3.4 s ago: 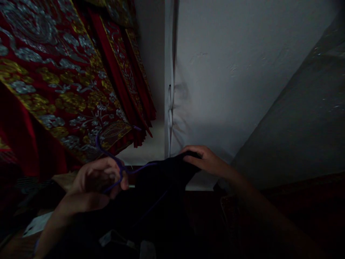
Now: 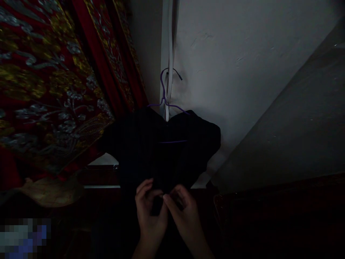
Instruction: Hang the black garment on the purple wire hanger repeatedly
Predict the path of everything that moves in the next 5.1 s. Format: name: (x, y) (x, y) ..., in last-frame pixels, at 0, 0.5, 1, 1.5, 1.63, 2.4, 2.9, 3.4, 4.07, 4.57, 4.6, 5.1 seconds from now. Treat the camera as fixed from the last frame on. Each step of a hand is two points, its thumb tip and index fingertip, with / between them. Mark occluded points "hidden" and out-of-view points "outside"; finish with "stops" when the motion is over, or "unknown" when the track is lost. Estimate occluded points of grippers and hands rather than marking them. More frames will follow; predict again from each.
black garment: (162, 180) (161, 178) (160, 182) (159, 179) (159, 178) (166, 183) (159, 186) (164, 189) (168, 234) (182, 201) (179, 200) (159, 195)
left hand: (163, 195)/(152, 186) (165, 194)/(163, 191) (165, 198)/(167, 200) (164, 194)/(167, 195) (165, 193)/(167, 194) (161, 152)/(164, 139) (121, 106)/(123, 109) (119, 150)/(123, 152) (188, 184)/(191, 187) (171, 176)/(174, 179) (171, 175)/(172, 179) (156, 161)/(157, 161)
right hand: (165, 193)/(168, 199) (169, 190)/(168, 198) (171, 196)/(172, 201) (169, 185)/(167, 196) (172, 168)/(170, 177) (173, 138)/(170, 149) (165, 155)/(167, 163) (156, 196)/(158, 210) (168, 188)/(171, 174) (185, 161)/(188, 159) (187, 154)/(189, 153) (167, 133)/(169, 138)

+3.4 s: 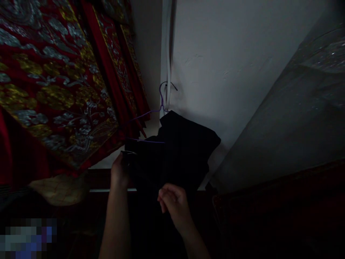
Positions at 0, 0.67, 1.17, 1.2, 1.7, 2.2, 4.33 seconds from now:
black garment: (164, 183) (169, 216) (180, 191) (177, 190) (160, 189) (167, 191) (176, 179)
left hand: (125, 150)/(127, 152) (185, 175)/(187, 178) (171, 171)/(173, 175) (171, 170)/(172, 175) (158, 160)/(158, 160) (141, 176)/(140, 175) (131, 130)/(133, 131)
right hand: (158, 187)/(160, 200) (168, 181)/(171, 171) (182, 156)/(184, 155) (183, 151)/(185, 150) (167, 135)/(168, 139) (180, 140)/(185, 147) (214, 129)/(205, 131)

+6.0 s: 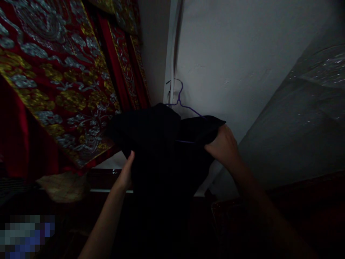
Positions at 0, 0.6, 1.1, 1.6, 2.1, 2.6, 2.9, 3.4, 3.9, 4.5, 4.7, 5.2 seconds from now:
black garment: (164, 176) (157, 192) (155, 193) (152, 194) (158, 194) (160, 191) (161, 186) (168, 191) (167, 190) (164, 186) (164, 185) (166, 191)
purple wire hanger: (180, 119) (173, 127) stops
left hand: (133, 149)/(140, 147) (144, 173)/(140, 169) (150, 183)/(149, 182) unknown
right hand: (204, 140)/(208, 125) (167, 188)/(162, 191) (160, 184)/(162, 188) (157, 184)/(159, 192) (171, 184)/(172, 190) (166, 173)/(165, 180) (179, 133)/(176, 138) (180, 132)/(177, 139) (174, 138)/(174, 144) (176, 137)/(176, 143) (175, 154)/(175, 160) (167, 181)/(171, 190)

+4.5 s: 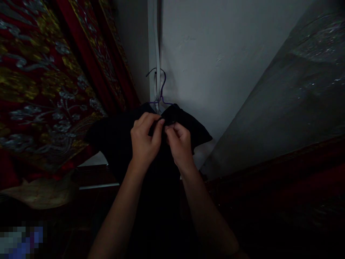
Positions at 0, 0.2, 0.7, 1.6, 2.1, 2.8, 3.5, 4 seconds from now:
black garment: (156, 180) (157, 179) (160, 183) (168, 211) (156, 206) (157, 188) (165, 182) (164, 188)
purple wire hanger: (161, 109) (161, 109) (161, 109) (161, 109) (161, 109) (161, 109) (161, 109) (175, 115)
left hand: (164, 121)/(165, 124) (135, 101)/(138, 105) unknown
right hand: (167, 125)/(167, 131) (166, 144)/(168, 150) (160, 172)/(165, 180) (169, 177)/(171, 159) (154, 170)/(156, 170) (168, 131)/(169, 139) (190, 130)/(198, 138) (187, 133)/(194, 142)

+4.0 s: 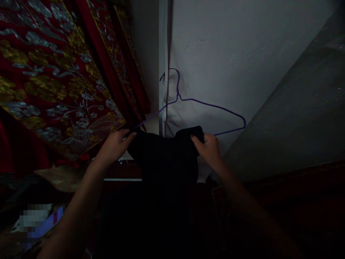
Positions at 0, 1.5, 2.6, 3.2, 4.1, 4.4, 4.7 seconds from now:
black garment: (167, 187) (166, 191) (176, 180) (172, 177) (145, 217) (148, 213) (158, 198)
purple wire hanger: (180, 116) hidden (170, 114) (168, 115) (138, 171) (126, 187) (132, 160)
right hand: (193, 135)/(201, 145) (188, 142)/(190, 147) (219, 126)/(216, 130) (217, 120)/(201, 128) (177, 223)/(167, 215) (186, 143)/(182, 135) (196, 123)/(192, 127)

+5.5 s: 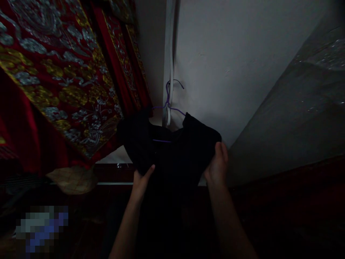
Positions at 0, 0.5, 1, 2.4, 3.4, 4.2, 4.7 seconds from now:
black garment: (170, 183) (163, 181) (161, 187) (168, 175) (165, 175) (171, 177) (169, 181)
left hand: (154, 165)/(150, 162) (164, 185)/(157, 174) (138, 173)/(124, 170) (163, 146)/(164, 148) (176, 158)/(178, 164) (172, 126)/(172, 133) (173, 130)/(174, 133)
right hand: (218, 143)/(215, 140) (171, 167)/(171, 168) (173, 172)/(175, 181) (167, 181)/(165, 186) (168, 162)/(166, 165) (158, 181)/(159, 184) (172, 126)/(171, 135)

